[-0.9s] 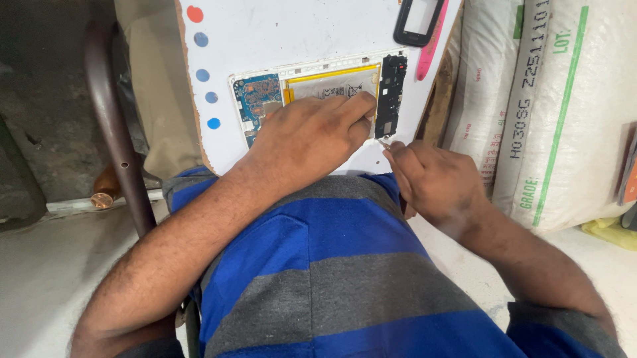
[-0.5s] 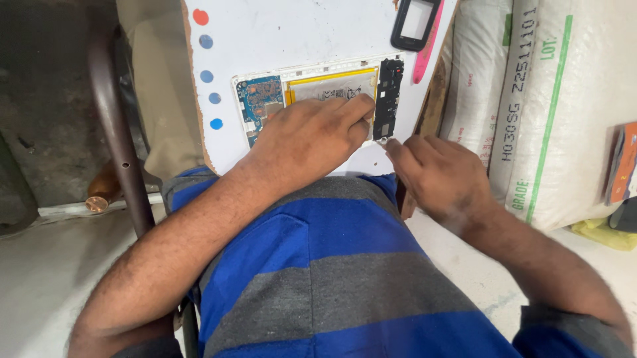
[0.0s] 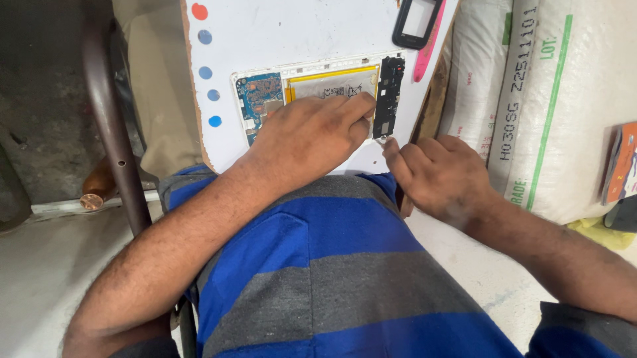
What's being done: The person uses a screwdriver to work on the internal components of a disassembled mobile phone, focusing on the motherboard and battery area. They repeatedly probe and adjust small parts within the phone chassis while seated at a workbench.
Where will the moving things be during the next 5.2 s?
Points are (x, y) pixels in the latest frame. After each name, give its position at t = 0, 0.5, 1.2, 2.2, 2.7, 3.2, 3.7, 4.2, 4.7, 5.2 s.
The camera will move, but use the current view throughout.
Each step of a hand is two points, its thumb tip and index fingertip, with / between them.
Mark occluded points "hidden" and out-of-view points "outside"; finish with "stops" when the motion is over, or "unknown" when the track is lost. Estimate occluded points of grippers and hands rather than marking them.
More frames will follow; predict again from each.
small metal precision screwdriver: (386, 148) (400, 155) (389, 148) (385, 146) (386, 147) (473, 116) (478, 133) (411, 172) (406, 173) (466, 165)
left hand: (358, 123)/(360, 111) (359, 124)/(360, 113) (359, 124)/(358, 114) (358, 123)/(357, 113) (356, 123)/(355, 113) (347, 138)/(369, 128) (350, 143)/(374, 121) (365, 149)/(380, 107) (352, 116)/(371, 89) (350, 129)/(356, 118)
right hand: (404, 165)/(395, 142) (385, 153)/(392, 141) (405, 164)/(402, 144) (399, 156)/(395, 144) (386, 152)/(388, 149) (475, 129)/(461, 118) (496, 149)/(473, 140) (377, 172)/(380, 169) (373, 170)/(379, 173) (423, 176)/(425, 155)

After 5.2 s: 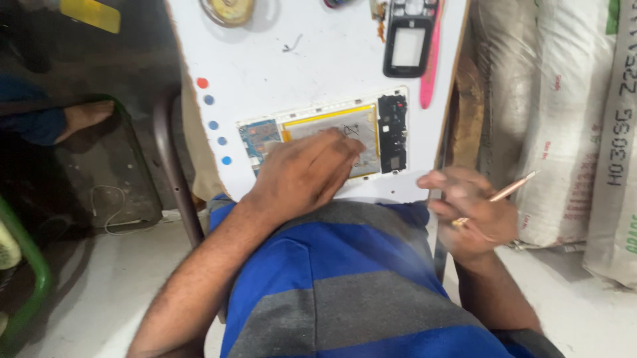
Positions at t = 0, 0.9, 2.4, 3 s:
small metal precision screwdriver: (495, 198) (460, 148) (436, 131) (440, 129)
left hand: (352, 160)/(356, 149) (257, 119)/(249, 111) (261, 119)/(253, 113) (262, 118)/(251, 107)
right hand: (439, 209)/(441, 185) (466, 155)/(450, 137) (432, 130)/(434, 117) (437, 128)/(435, 116)

